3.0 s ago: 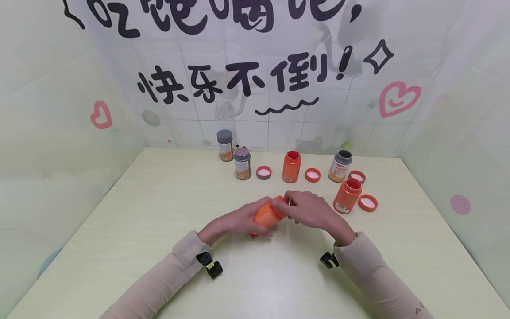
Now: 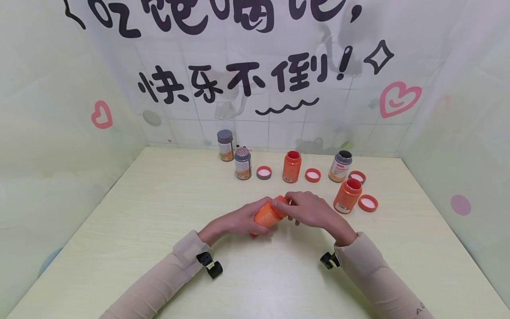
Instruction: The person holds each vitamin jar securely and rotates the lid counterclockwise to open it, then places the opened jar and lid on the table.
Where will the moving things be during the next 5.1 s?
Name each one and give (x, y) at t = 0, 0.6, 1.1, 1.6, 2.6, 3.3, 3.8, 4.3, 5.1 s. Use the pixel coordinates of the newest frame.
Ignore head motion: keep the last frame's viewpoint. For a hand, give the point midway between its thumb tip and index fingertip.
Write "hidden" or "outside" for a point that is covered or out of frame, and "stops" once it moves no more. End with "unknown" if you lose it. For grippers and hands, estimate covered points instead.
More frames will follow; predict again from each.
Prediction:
orange vitamin jar: (266, 216) (266, 216) (267, 217) (269, 215) (272, 208) (287, 186) (294, 189) stops
orange jar lid: (280, 203) (281, 206) (283, 207) (295, 190) (312, 177) (318, 176) (318, 180) (315, 186) (312, 198)
left hand: (269, 220) (269, 220) (269, 219) (269, 221) (273, 210) (286, 184) (292, 186) (292, 188) (267, 186)
right hand: (271, 208) (269, 208) (272, 209) (283, 191) (301, 177) (306, 178) (307, 181) (303, 184) (301, 195)

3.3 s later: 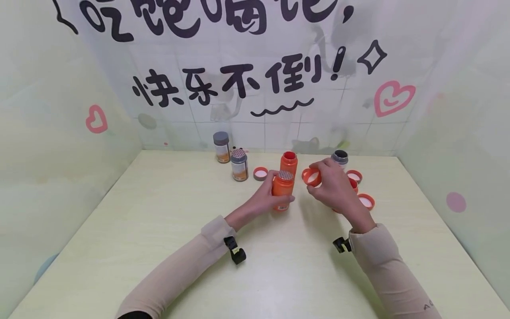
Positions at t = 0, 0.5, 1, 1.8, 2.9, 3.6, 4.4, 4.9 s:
orange jar lid: (313, 177) (313, 180) (310, 187) (308, 198) (308, 202) (311, 200) (315, 198) (315, 198)
left hand: (282, 185) (288, 187) (288, 188) (263, 187) (209, 171) (205, 164) (215, 145) (213, 144)
right hand: (301, 179) (303, 181) (299, 185) (298, 196) (299, 201) (282, 223) (270, 223) (268, 224)

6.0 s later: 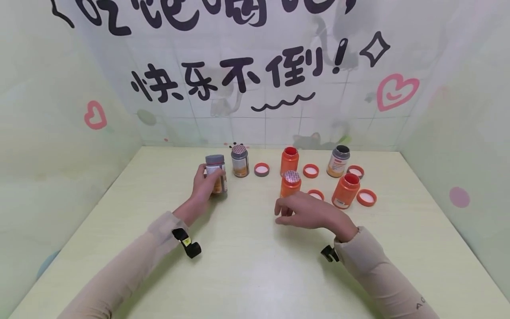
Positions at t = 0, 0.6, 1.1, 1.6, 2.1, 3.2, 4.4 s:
gray vitamin jar with white and orange label: (218, 179) (238, 195) (260, 212) (269, 217) stops
gray jar lid: (214, 160) (242, 177) (270, 196) (280, 199) (282, 201) (280, 202) (279, 204)
left hand: (211, 167) (237, 182) (264, 202) (275, 214) (276, 216) (275, 219) (273, 220)
right hand: (268, 220) (268, 212) (262, 198) (270, 204) (275, 208) (273, 212) (268, 213)

